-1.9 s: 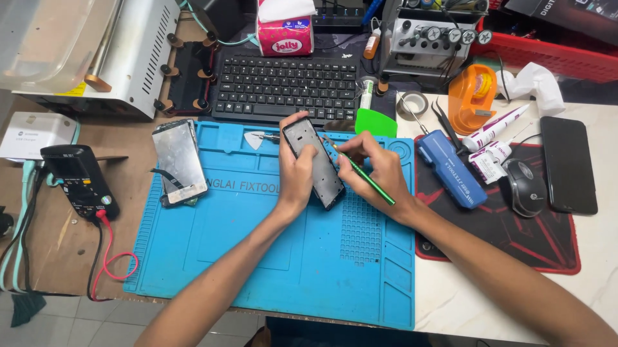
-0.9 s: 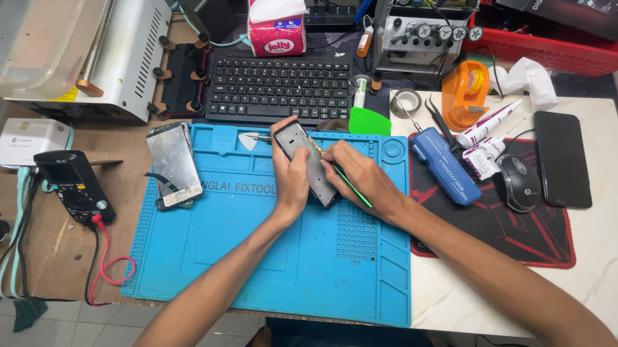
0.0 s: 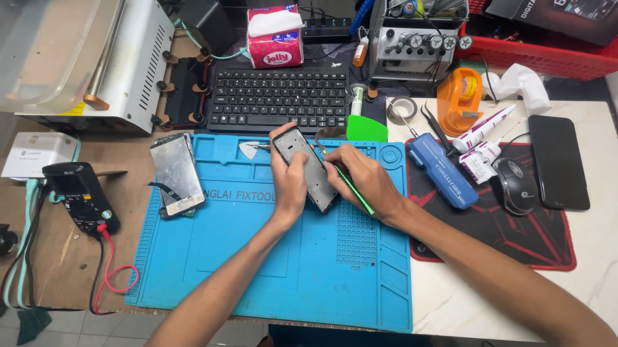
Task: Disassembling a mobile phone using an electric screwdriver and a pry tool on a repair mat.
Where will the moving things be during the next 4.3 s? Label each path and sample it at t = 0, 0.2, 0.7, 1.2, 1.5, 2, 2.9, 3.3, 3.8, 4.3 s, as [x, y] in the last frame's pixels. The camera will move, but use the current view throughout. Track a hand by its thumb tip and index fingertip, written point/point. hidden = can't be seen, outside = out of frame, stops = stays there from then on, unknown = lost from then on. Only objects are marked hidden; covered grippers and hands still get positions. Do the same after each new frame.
phone body with exposed silver midframe: [306, 170] [304, 169] [303, 166] [323, 176] [320, 171] [307, 164] [286, 158] [285, 159] [286, 173] [282, 176]
green-handled pry knife: [348, 183] [353, 173] [314, 198] stops
blue electric screwdriver: [443, 172] [443, 172] [443, 172] [446, 179] [446, 177] [421, 163] [431, 168] [424, 153] [417, 160] [415, 161]
left hand: [302, 157]/[295, 126] [296, 154]/[291, 126] [271, 132]/[306, 115] [303, 140]/[336, 120] [299, 136]/[330, 120] [285, 132]/[319, 117] [291, 118]/[324, 134] [294, 120]/[320, 138] [305, 142]/[325, 155] [307, 148]/[323, 169]
right hand: [326, 165]/[326, 163] [331, 164]/[332, 157] [362, 175]/[353, 175] [420, 155]/[427, 124] [414, 163]/[429, 135] [402, 142]/[396, 119] [394, 156]/[389, 158] [397, 159]/[383, 149] [398, 179]/[392, 164] [397, 183]/[394, 175]

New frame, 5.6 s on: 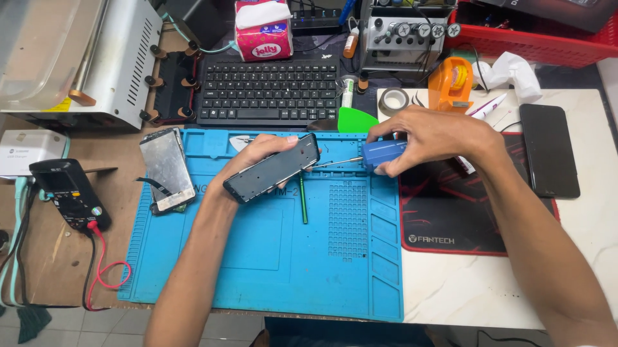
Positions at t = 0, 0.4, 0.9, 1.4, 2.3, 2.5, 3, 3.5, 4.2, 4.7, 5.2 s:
blue electric screwdriver: [401, 152] [402, 151] [401, 153] [396, 159] [380, 166] [381, 166] [380, 166] [379, 167] [395, 154] [399, 149] [402, 149]
right hand: [378, 174]/[368, 153] [382, 174]/[368, 152] [379, 173]/[366, 152] [372, 176]/[358, 158] [362, 185]/[346, 165] [362, 186]/[346, 166] [361, 187]/[349, 170] [363, 188]/[347, 169] [372, 176]/[356, 150] [376, 174]/[365, 146] [378, 174]/[370, 149]

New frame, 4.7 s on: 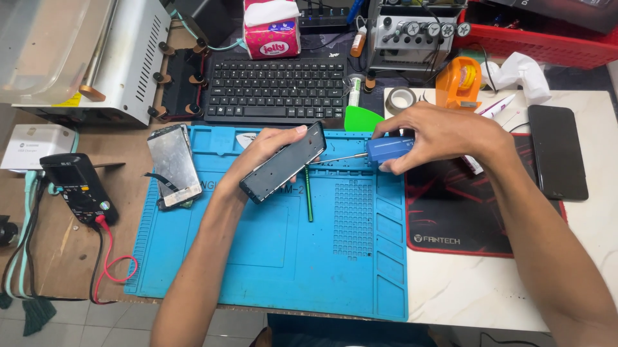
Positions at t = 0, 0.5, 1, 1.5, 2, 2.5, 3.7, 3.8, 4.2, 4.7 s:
phone body with exposed silver midframe: [283, 163] [284, 162] [285, 165] [287, 164] [281, 146] [311, 152] [386, 165] [387, 165] [401, 167] [405, 164]
blue electric screwdriver: [407, 147] [410, 147] [409, 147] [408, 148] [407, 144] [368, 152] [423, 148] [423, 148] [432, 148] [434, 148]
left hand: [311, 125]/[315, 153] [310, 130]/[316, 152] [312, 135]/[317, 154] [316, 135]/[319, 155] [283, 97]/[308, 126] [321, 136]/[317, 115] [319, 145]/[316, 142] [318, 145]/[316, 142] [324, 154]/[310, 153] [324, 159]/[309, 161]
right hand: [383, 172]/[372, 144] [385, 172]/[377, 147] [384, 170]/[381, 149] [381, 170]/[382, 153] [382, 152]/[372, 142] [348, 141]/[330, 136] [386, 156]/[385, 149] [388, 158]/[387, 151] [406, 160]/[392, 155] [412, 164]/[400, 155]

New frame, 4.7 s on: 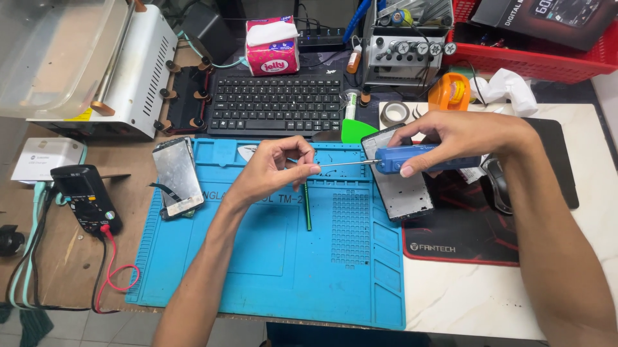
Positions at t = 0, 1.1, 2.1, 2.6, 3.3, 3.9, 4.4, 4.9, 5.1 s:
phone body with exposed silver midframe: [398, 173] [399, 170] [400, 167] [404, 168] [425, 154] [413, 161] stops
blue electric screwdriver: [425, 158] [427, 156] [428, 154] [433, 156] [458, 142] [441, 150] stops
left hand: [320, 168]/[307, 171] [327, 167]/[317, 162] [321, 165]/[309, 163] [323, 172]/[311, 171] [331, 167]/[332, 165] [330, 161]/[329, 156] [326, 157]/[325, 160] [324, 153]/[321, 159] [323, 153]/[319, 160]
right hand: [404, 173]/[393, 165] [400, 170]/[393, 162] [404, 172]/[392, 152] [413, 173]/[398, 151] [428, 156]/[427, 143] [409, 166]/[408, 144] [407, 169]/[406, 157] stops

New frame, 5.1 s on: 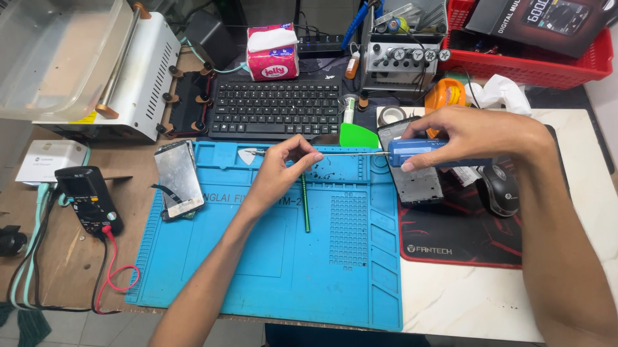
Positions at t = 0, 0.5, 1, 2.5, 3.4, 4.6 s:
phone body with exposed silver midframe: [410, 162] [409, 162] [409, 162] [278, 135] [252, 128] [290, 152]
green-handled pry knife: [304, 198] [304, 198] [304, 198] [304, 198] [304, 198] [344, 203]
blue electric screwdriver: [437, 152] [436, 152] [436, 151] [407, 165] [402, 170] [402, 170]
left hand: [321, 155]/[316, 161] [320, 154]/[309, 163] [312, 146]/[307, 155] [277, 129]/[279, 107] [242, 117]/[250, 99] [297, 145]/[311, 134]
right hand: [405, 169]/[405, 159] [404, 169]/[404, 159] [404, 167]/[405, 161] [367, 158]/[401, 134] [313, 190]/[290, 194] [330, 189]/[321, 181]

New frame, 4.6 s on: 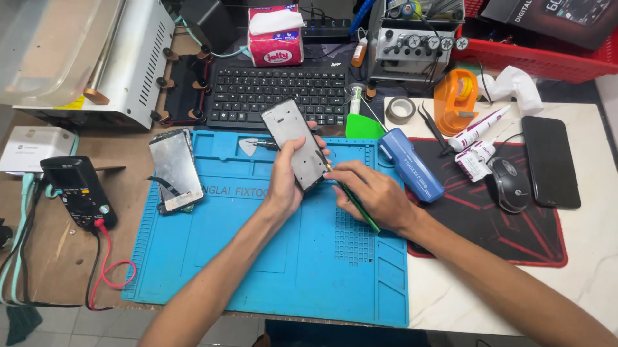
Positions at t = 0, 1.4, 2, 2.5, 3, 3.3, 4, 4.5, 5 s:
phone body with exposed silver midframe: [295, 145] [284, 141] [323, 148] [296, 145] [286, 142] [289, 144] [290, 146] [286, 146] [290, 149]
green-handled pry knife: [353, 200] [362, 199] [379, 192] [370, 191] [359, 199] stops
left hand: [304, 137]/[318, 126] [312, 135]/[302, 121] [350, 171]/[340, 143] [319, 146]/[322, 134] [304, 135]/[312, 128] [307, 139]/[314, 131] [308, 142]/[314, 132] [305, 142]/[307, 129] [309, 147]/[312, 135]
right hand: [339, 184]/[329, 176] [341, 178]/[336, 171] [352, 167]/[346, 167] [342, 166]/[335, 167] [337, 179]/[336, 173] [333, 184]/[338, 186] [332, 179]/[338, 185] [334, 183]/[336, 184] [336, 181]/[342, 186]

